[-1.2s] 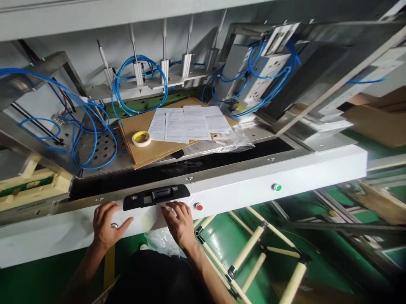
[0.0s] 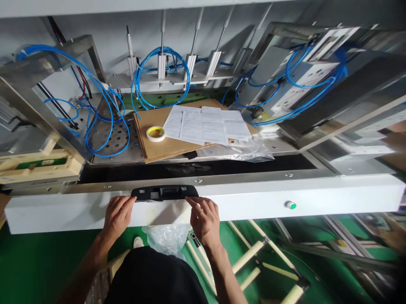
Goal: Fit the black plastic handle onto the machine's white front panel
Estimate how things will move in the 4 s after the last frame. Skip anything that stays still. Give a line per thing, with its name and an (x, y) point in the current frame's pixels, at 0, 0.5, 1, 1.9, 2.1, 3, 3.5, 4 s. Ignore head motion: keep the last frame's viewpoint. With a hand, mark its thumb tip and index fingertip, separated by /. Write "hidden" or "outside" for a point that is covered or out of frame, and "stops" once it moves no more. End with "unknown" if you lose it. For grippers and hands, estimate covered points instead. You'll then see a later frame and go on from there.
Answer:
left hand: (131, 202)/(136, 197) (132, 192)/(132, 189) (128, 185)/(126, 186) (154, 204)/(157, 192) (153, 204)/(157, 193) (150, 198)/(150, 185) (149, 195)/(150, 189) (153, 195)/(155, 183)
right hand: (195, 204)/(185, 192) (193, 193)/(185, 184) (190, 191)/(182, 183) (189, 197)/(180, 187) (167, 205)/(157, 198) (160, 187)/(160, 186) (174, 206)/(170, 201) (167, 208)/(165, 205)

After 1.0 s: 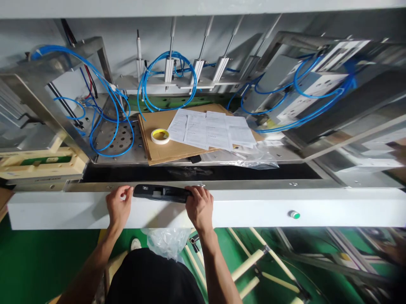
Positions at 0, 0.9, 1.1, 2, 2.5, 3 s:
black plastic handle: (163, 193) (170, 200) (172, 200) (166, 196) (164, 195) (167, 193)
left hand: (130, 186)/(128, 187) (155, 207)/(158, 194) (155, 207)/(159, 196) (152, 200)/(152, 188) (151, 198)/(152, 191) (155, 198)/(157, 185)
right hand: (193, 195)/(185, 187) (191, 201)/(183, 191) (169, 209)/(160, 201) (162, 190)/(162, 188) (176, 210)/(172, 204) (169, 211)/(167, 208)

